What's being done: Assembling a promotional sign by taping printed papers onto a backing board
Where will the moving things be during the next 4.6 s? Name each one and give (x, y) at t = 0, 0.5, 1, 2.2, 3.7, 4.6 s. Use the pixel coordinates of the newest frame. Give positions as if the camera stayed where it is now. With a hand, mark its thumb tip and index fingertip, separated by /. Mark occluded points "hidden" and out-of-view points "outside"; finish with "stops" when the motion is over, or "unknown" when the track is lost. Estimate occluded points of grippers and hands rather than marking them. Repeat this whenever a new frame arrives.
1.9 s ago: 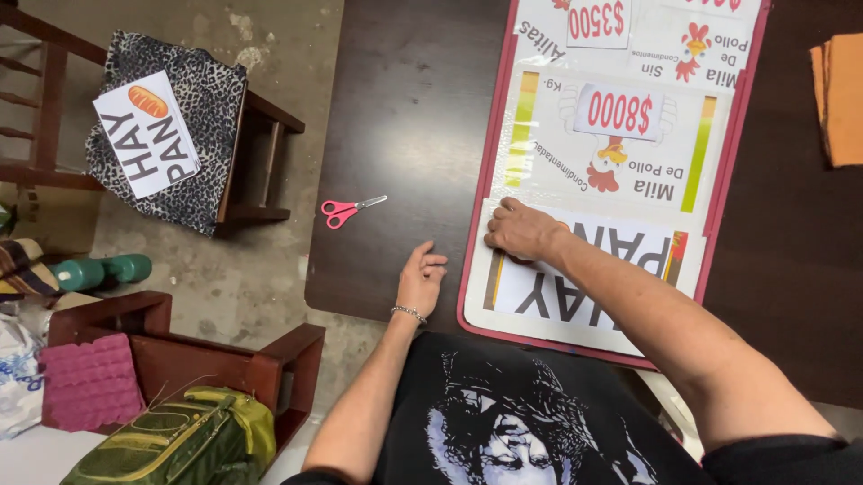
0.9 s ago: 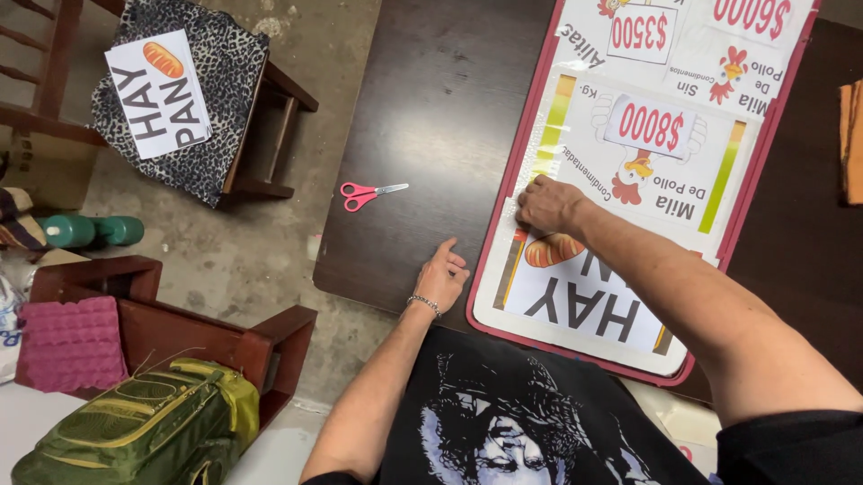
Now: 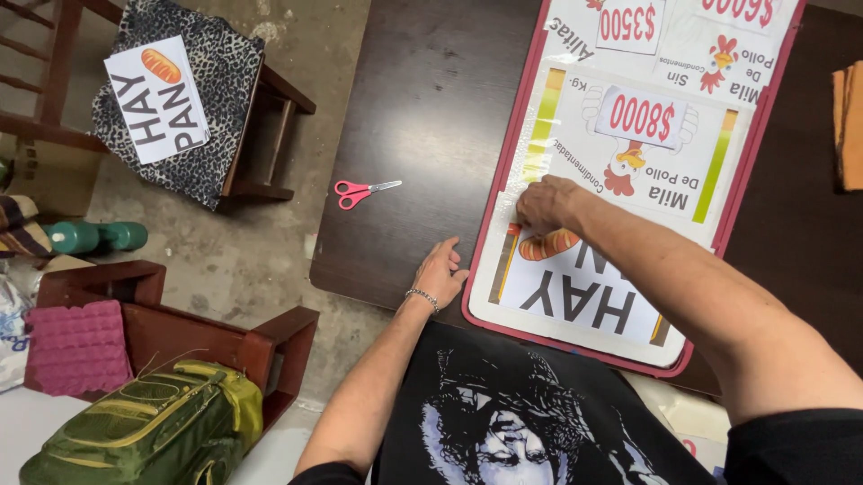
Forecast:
left hand: (465, 274)/(456, 240) (468, 276)/(459, 242) (469, 279)/(461, 243) (507, 260)/(506, 263) stops
right hand: (529, 229)/(534, 229) (515, 232)/(516, 238) (514, 233)/(518, 240) (526, 221)/(522, 218) (521, 284)/(513, 230) (521, 284)/(514, 230)

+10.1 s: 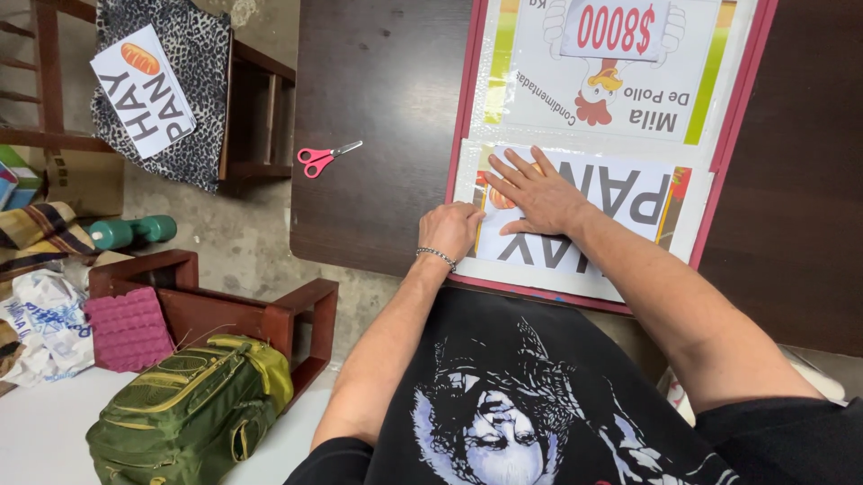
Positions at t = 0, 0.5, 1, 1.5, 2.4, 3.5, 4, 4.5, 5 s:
right hand: (499, 236)/(482, 174) (499, 235)/(483, 174) (499, 236)/(483, 174) (499, 237)/(483, 174) (499, 200)/(469, 167) stops

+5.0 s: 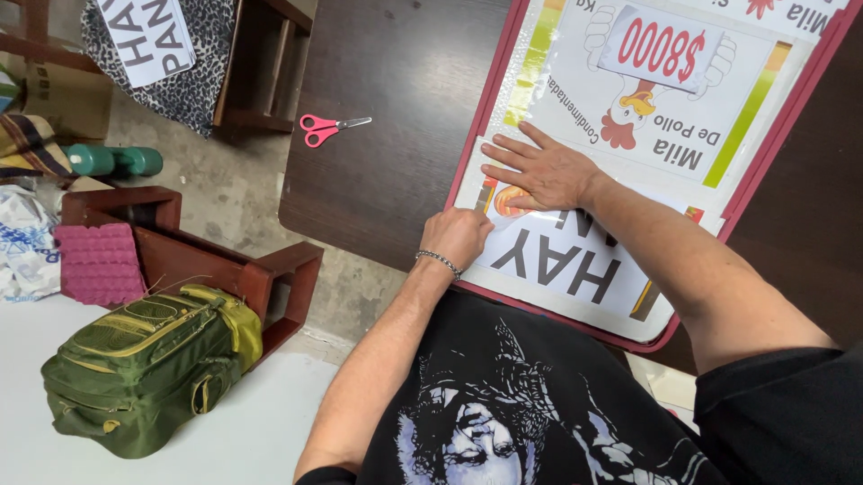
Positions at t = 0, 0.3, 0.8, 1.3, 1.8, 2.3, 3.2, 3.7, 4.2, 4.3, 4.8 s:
right hand: (506, 208)/(481, 170) (506, 207)/(481, 169) (506, 207)/(480, 168) (506, 207)/(480, 169) (506, 208)/(480, 169) (506, 207)/(481, 170) (506, 207)/(480, 168) (505, 207)/(480, 169) (504, 207)/(479, 168) (504, 206)/(480, 166) (522, 261)/(550, 224)

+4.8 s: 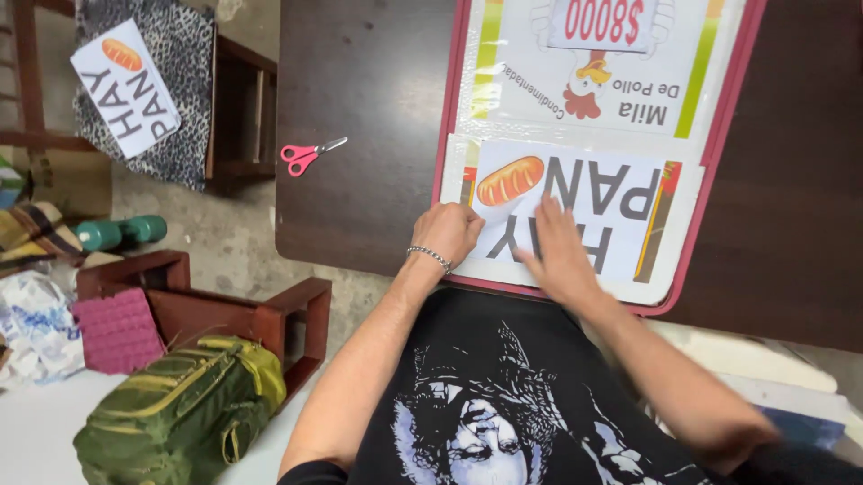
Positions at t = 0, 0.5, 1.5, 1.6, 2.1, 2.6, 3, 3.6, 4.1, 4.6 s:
left hand: (478, 223)/(480, 227) (482, 227)/(483, 229) (478, 218)/(479, 230) (474, 216)/(476, 226) (477, 212)/(470, 215) (476, 212)/(470, 217) (471, 209)/(463, 219) (470, 206)/(461, 212) (467, 206)/(457, 211) (463, 205)/(454, 209)
right hand: (513, 247)/(533, 206) (494, 248)/(516, 211) (460, 248)/(520, 201) (459, 248)/(519, 200) (455, 246)/(513, 196) (450, 246)/(503, 197) (446, 245)/(500, 196) (436, 246)/(489, 192) (433, 245)/(482, 193) (428, 240)/(474, 192)

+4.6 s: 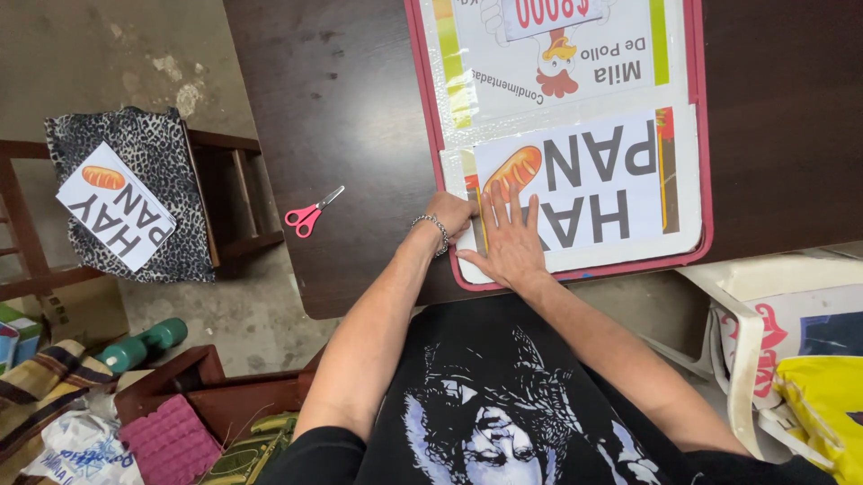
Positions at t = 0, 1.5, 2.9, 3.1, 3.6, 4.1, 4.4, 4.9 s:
left hand: (476, 211)/(469, 217) (452, 269)/(454, 257) (546, 240)/(483, 212) (565, 261)/(504, 232) (557, 253)/(496, 220) (543, 247)/(484, 212) (561, 237)/(503, 208) (645, 223)/(583, 184)
right hand: (453, 256)/(483, 195) (469, 275)/(473, 224) (662, 194)/(691, 140) (662, 193)/(692, 138) (667, 190)/(695, 137) (668, 189)/(696, 136) (668, 189)/(696, 136) (661, 191)/(691, 137)

